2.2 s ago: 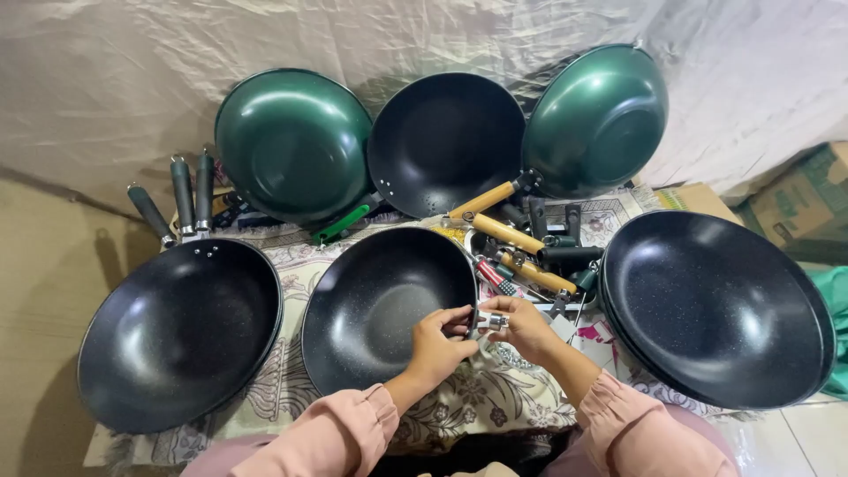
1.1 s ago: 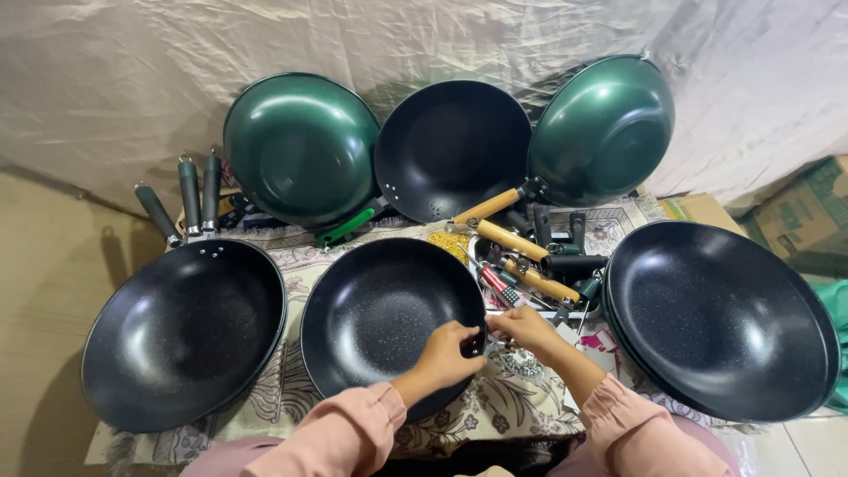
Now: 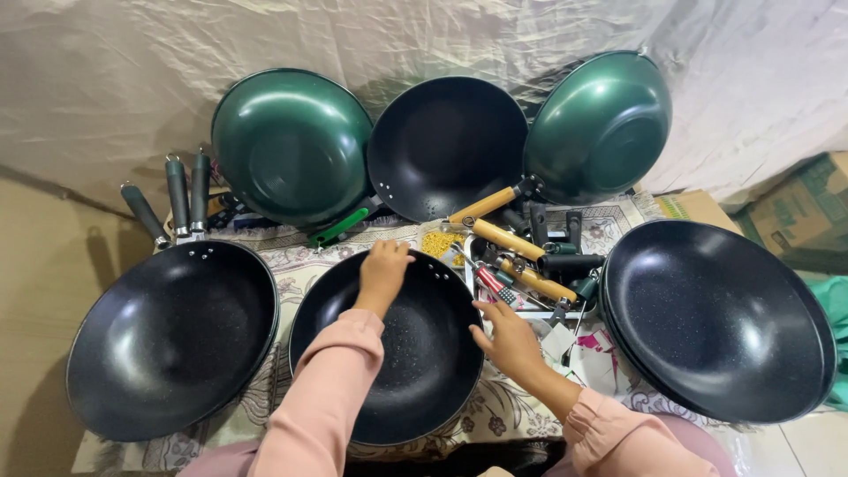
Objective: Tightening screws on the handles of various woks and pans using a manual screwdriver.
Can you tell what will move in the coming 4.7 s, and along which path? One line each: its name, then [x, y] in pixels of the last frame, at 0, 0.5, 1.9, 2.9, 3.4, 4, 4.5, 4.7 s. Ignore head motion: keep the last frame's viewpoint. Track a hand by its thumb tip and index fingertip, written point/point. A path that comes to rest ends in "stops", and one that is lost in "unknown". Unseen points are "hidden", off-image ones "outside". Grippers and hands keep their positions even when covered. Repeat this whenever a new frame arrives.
black speckled wok with metal handle bracket: [387, 344] [386, 336] [388, 333] [397, 327] stops
stars-and-stripes screwdriver: [489, 280] [489, 280] [495, 272] [381, 287] [379, 289] [369, 286] stops
left hand: [414, 262]/[404, 250] [343, 267]/[333, 267] [496, 284]/[499, 271] [340, 305]/[331, 260] [337, 300]/[334, 257] [329, 300]/[330, 256] stops
right hand: [473, 330]/[473, 304] [472, 332]/[474, 298] [495, 293]/[506, 274] [386, 303]/[388, 279] [387, 306]/[387, 283] [385, 316]/[377, 292] [381, 314]/[384, 291] [377, 313]/[385, 294]

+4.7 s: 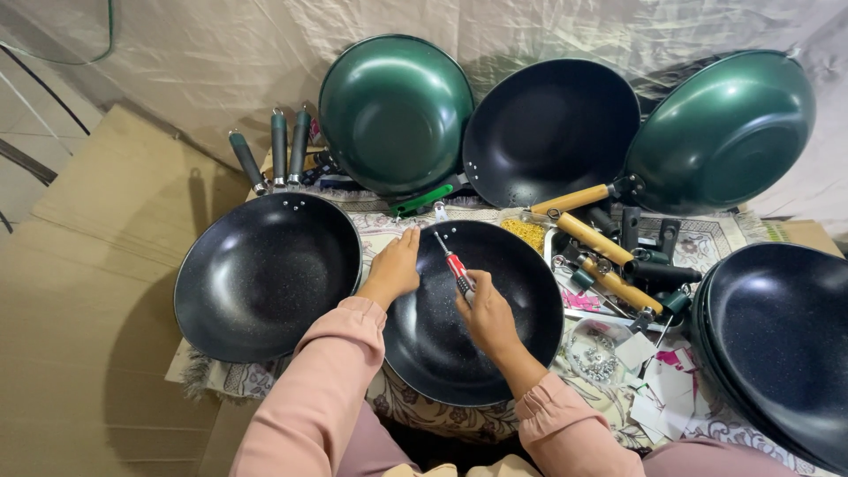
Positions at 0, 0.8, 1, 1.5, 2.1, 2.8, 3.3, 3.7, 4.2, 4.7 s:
right hand: [458, 293]/[469, 275] [462, 289]/[470, 267] [466, 288]/[472, 268] [461, 289]/[468, 271] [462, 290]/[465, 271] [459, 287]/[476, 267] [465, 289]/[470, 266] [464, 284]/[476, 264] [473, 282]/[479, 264] [472, 280]/[479, 264]

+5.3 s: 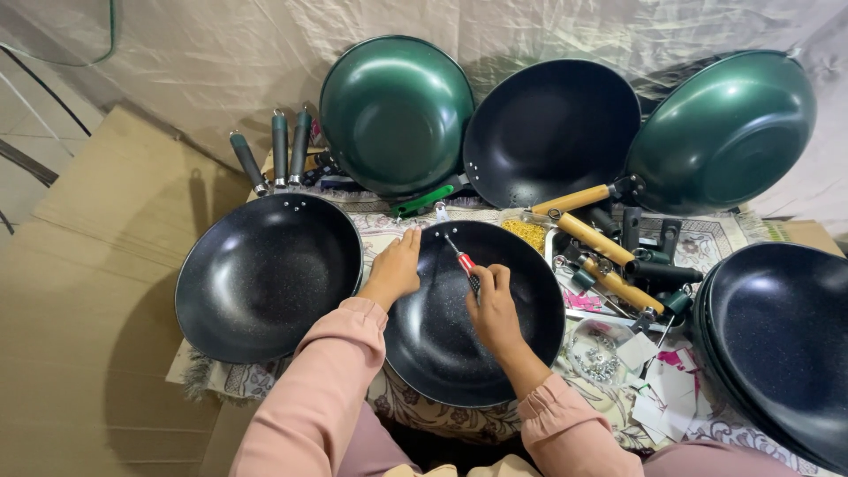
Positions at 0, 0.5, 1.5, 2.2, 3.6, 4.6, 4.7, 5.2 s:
right hand: [472, 291]/[473, 270] [470, 294]/[476, 271] [473, 294]/[478, 270] [465, 283]/[474, 267] [475, 287]/[475, 269] [481, 276]/[489, 259] [481, 278]/[487, 260] [481, 284]/[482, 260]

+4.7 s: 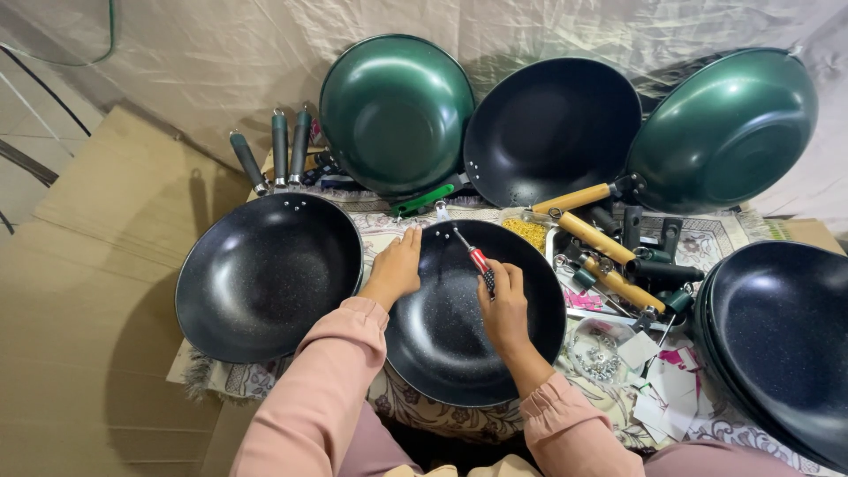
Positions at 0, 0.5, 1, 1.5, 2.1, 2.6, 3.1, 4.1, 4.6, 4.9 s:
stars-and-stripes screwdriver: [478, 260] [475, 259] [475, 259] [473, 259] [474, 258] [473, 259] [475, 262] [592, 270] [589, 273] [588, 277]
left hand: [404, 273]/[416, 228] [405, 274]/[415, 228] [406, 275]/[415, 228] [404, 275]/[414, 228] [405, 274]/[415, 228] [404, 274]/[415, 228] [408, 278]/[416, 228] [588, 278]/[577, 273] [591, 291]/[576, 278] [582, 299]/[570, 284]
right hand: [482, 277]/[488, 259] [482, 283]/[483, 259] [471, 279]/[485, 261] [477, 286]/[485, 268] [476, 283]/[482, 266] [474, 282]/[482, 267] [475, 284]/[483, 269] [584, 301]/[598, 272] [582, 297]/[593, 287] [587, 304]/[596, 288]

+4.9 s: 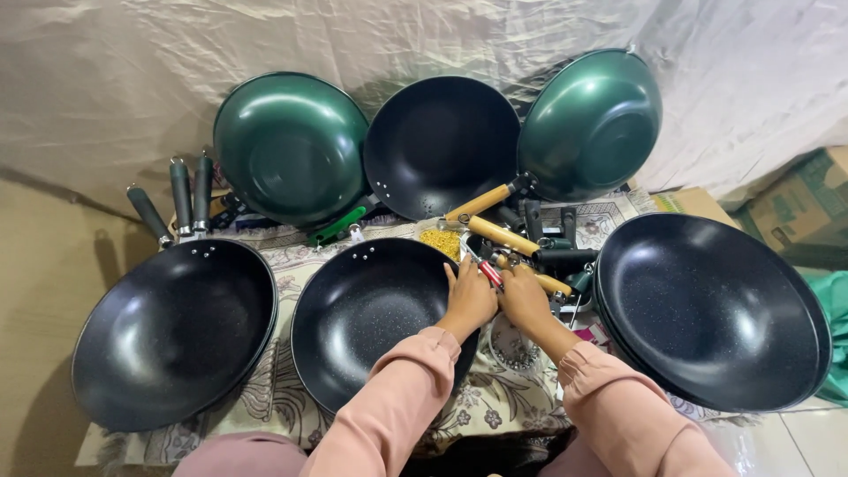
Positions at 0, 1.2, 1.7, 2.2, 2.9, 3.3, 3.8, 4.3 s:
stars-and-stripes screwdriver: [488, 272] [493, 293] [504, 295] [517, 298] stops
black wok handle grip: [567, 257] [567, 257] [567, 257] [567, 257] [567, 257] [567, 257] [567, 257] [590, 258]
left hand: [493, 292]/[481, 280] [468, 356]/[492, 323] [458, 394]/[474, 381] [468, 366]/[469, 323] [458, 373]/[474, 333] [463, 338]/[467, 318] [497, 303]/[492, 284] [509, 276]/[508, 264]
right hand: [500, 296]/[505, 279] [501, 294]/[511, 280] [475, 288]/[480, 291] [472, 312]/[479, 322] [495, 303]/[491, 284] [488, 302]/[489, 284] [515, 277]/[513, 270] [540, 270]/[553, 252]

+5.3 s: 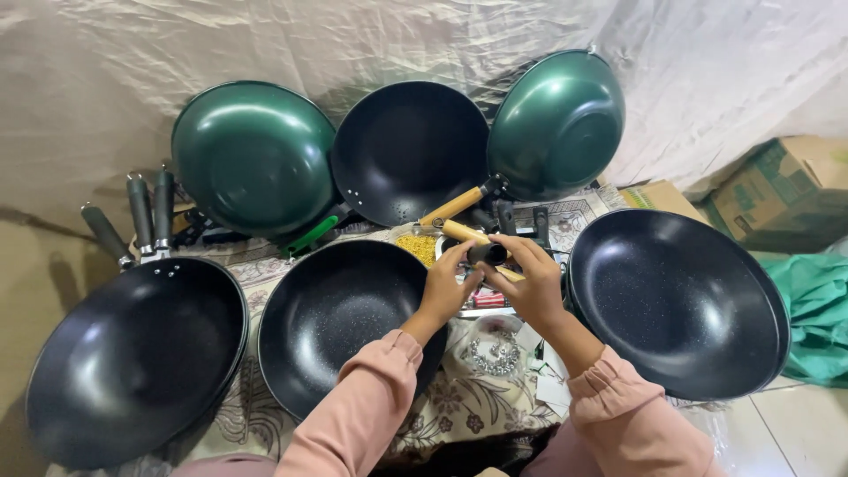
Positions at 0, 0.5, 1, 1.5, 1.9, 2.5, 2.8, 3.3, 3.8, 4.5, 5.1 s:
black wok handle grip: [488, 254] [488, 273] [480, 288] [466, 273] [468, 285] [486, 282] [486, 284] [485, 285] [484, 286] [489, 284] [499, 292]
left hand: [482, 273]/[476, 242] [482, 308]/[477, 295] [465, 299]/[479, 282] [441, 288]/[444, 271] [448, 291]/[454, 275] [466, 308]/[464, 281] [467, 302]/[461, 285] [468, 301]/[462, 285] [468, 302]/[461, 280] [471, 300]/[459, 285] [475, 288]/[462, 291]
right hand: [483, 264]/[491, 236] [495, 248]/[500, 233] [481, 257]/[487, 264] [484, 254]/[500, 246] [467, 297]/[458, 271] [493, 293]/[481, 272] [501, 292]/[488, 274] [494, 298]/[483, 277] [489, 302]/[478, 278] [512, 293]/[498, 264] [532, 283]/[510, 270]

